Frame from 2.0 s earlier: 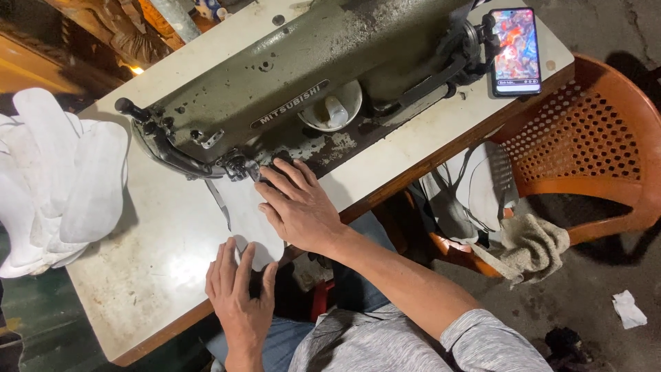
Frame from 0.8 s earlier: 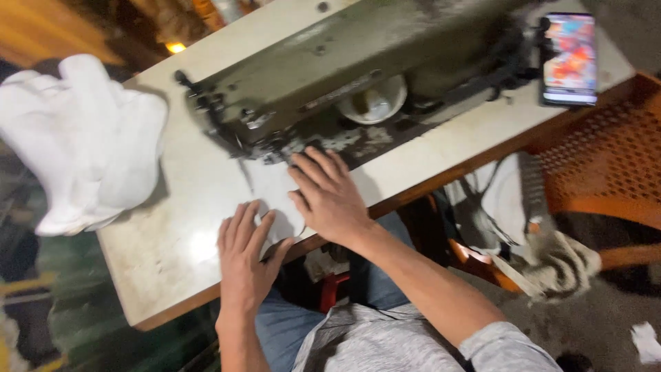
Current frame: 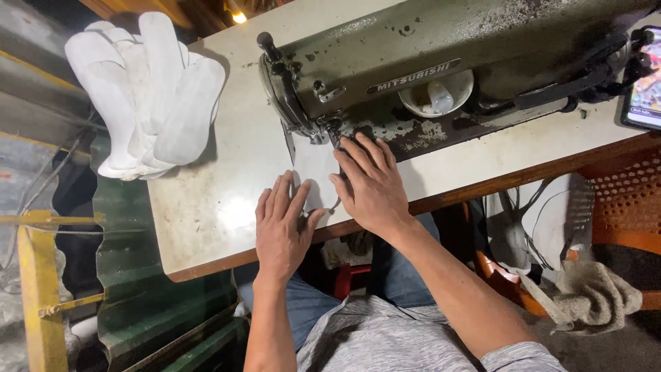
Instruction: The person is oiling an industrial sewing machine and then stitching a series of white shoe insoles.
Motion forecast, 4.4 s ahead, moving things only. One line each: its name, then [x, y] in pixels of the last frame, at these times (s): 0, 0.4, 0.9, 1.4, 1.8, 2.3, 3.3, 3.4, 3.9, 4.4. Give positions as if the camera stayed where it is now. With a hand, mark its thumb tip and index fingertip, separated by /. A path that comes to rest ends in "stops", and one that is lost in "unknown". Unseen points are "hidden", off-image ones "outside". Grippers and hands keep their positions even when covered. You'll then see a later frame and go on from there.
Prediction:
white shoe insole: [315, 170] [316, 164] [321, 161] [319, 157] [318, 156] [311, 154] [315, 154] [315, 154] [312, 153] [309, 149]
left hand: [327, 211]/[309, 183] [325, 208]/[308, 177] [325, 204]/[312, 171] [324, 196]/[308, 167] [321, 195]/[309, 170] [313, 191]/[308, 173] [318, 178]/[302, 143] [318, 178]/[302, 145] [314, 170]/[296, 142] [310, 168]/[299, 141]

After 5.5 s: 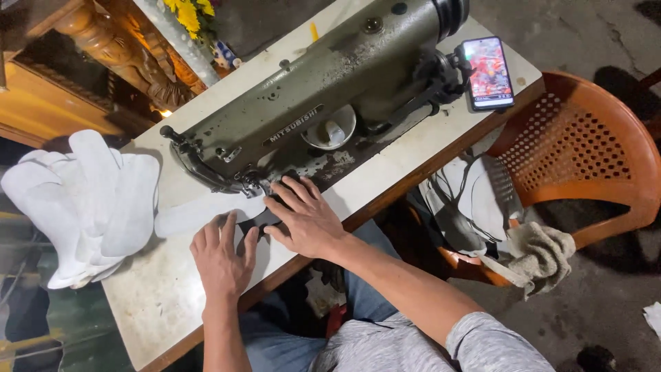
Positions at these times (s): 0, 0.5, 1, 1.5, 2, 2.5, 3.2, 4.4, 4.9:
white shoe insole: [210, 213] [213, 219] [225, 227] [235, 228] [248, 237] [251, 236] [258, 232] stops
left hand: [257, 229]/[235, 216] [259, 230]/[237, 217] [258, 241]/[238, 227] [246, 270]/[233, 254] [272, 288]/[253, 274] [281, 297]/[269, 279] [286, 294]/[276, 274] [289, 278]/[269, 260] [289, 277]/[269, 259]
right hand: [266, 230]/[266, 202] [268, 229]/[267, 201] [265, 231]/[266, 200] [265, 228]/[265, 193] [266, 227]/[266, 196] [269, 223]/[267, 195] [273, 218]/[267, 195] [512, 92]/[502, 96] [497, 69]/[512, 26]

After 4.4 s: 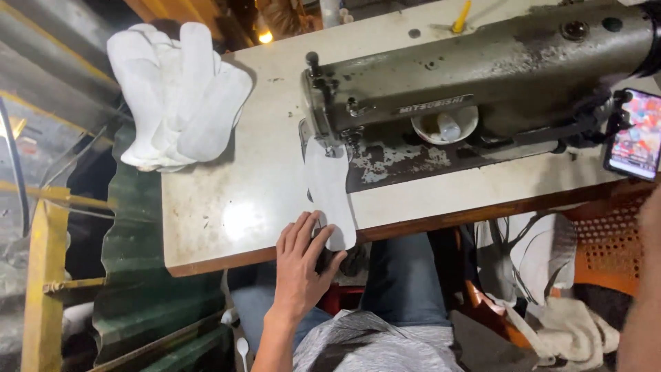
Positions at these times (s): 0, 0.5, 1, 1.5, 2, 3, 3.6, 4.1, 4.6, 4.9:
white shoe insole: [329, 191] [330, 191] [329, 189] [330, 187] [329, 183] stops
left hand: [343, 252]/[333, 228] [343, 251]/[332, 226] [342, 248]/[330, 219] [342, 245]/[332, 214] [342, 237]/[330, 208] [344, 232]/[329, 200] [345, 226]/[327, 189] [344, 218]/[319, 178] [338, 212]/[317, 174] [336, 212]/[317, 176]
right hand: outside/[643, 166] [659, 135]/outside outside outside [660, 125]/outside [660, 133]/outside outside [658, 135]/[650, 121] [655, 126]/outside outside

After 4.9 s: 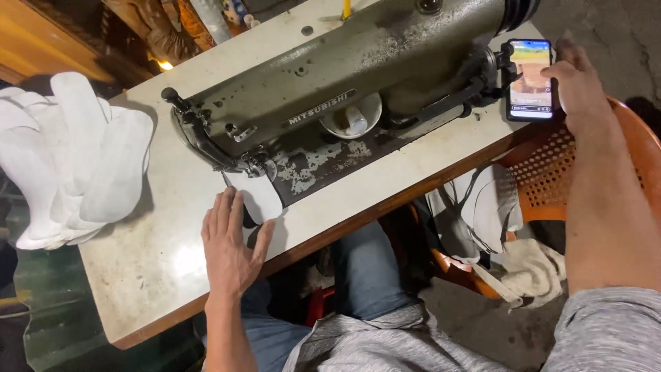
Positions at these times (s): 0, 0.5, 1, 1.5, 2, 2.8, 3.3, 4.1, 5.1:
white shoe insole: [256, 191] [255, 190] [257, 191] [257, 188] [258, 185] [254, 182] [255, 180] [212, 182] [261, 211]
left hand: [271, 223]/[242, 193] [270, 219]/[240, 189] [269, 217]/[239, 183] [265, 211]/[238, 177] [262, 202]/[235, 172] [258, 193]/[233, 166] [257, 192]/[239, 183] [255, 210]/[229, 189] [299, 250]/[285, 229]
right hand: [551, 72]/[551, 54] [537, 72]/[558, 43] [567, 47]/[567, 43] [562, 52]/[558, 42] [552, 51]/[548, 55] [556, 59]/[554, 47] [560, 63]/[554, 48] [562, 64]/[563, 46] [552, 68]/[554, 51]

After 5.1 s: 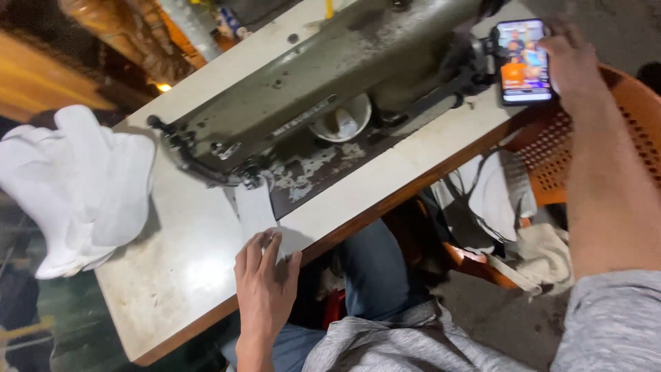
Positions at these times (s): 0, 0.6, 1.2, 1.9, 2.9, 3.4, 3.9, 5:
white shoe insole: [256, 219] [268, 229] [266, 226] [265, 224] [263, 218] [265, 215] [265, 211] [260, 208]
left hand: [297, 255]/[281, 235] [301, 288]/[282, 262] [295, 283]/[278, 259] [290, 278]/[271, 256] [287, 263]/[268, 244] [290, 254]/[263, 232] [287, 250]/[261, 228] [277, 250]/[261, 231]
right hand: [542, 45]/[543, 27] [547, 38]/[545, 24] [552, 32]/[548, 20] [552, 35]/[547, 23] [552, 32]/[545, 41] [560, 25]/[551, 28] unknown

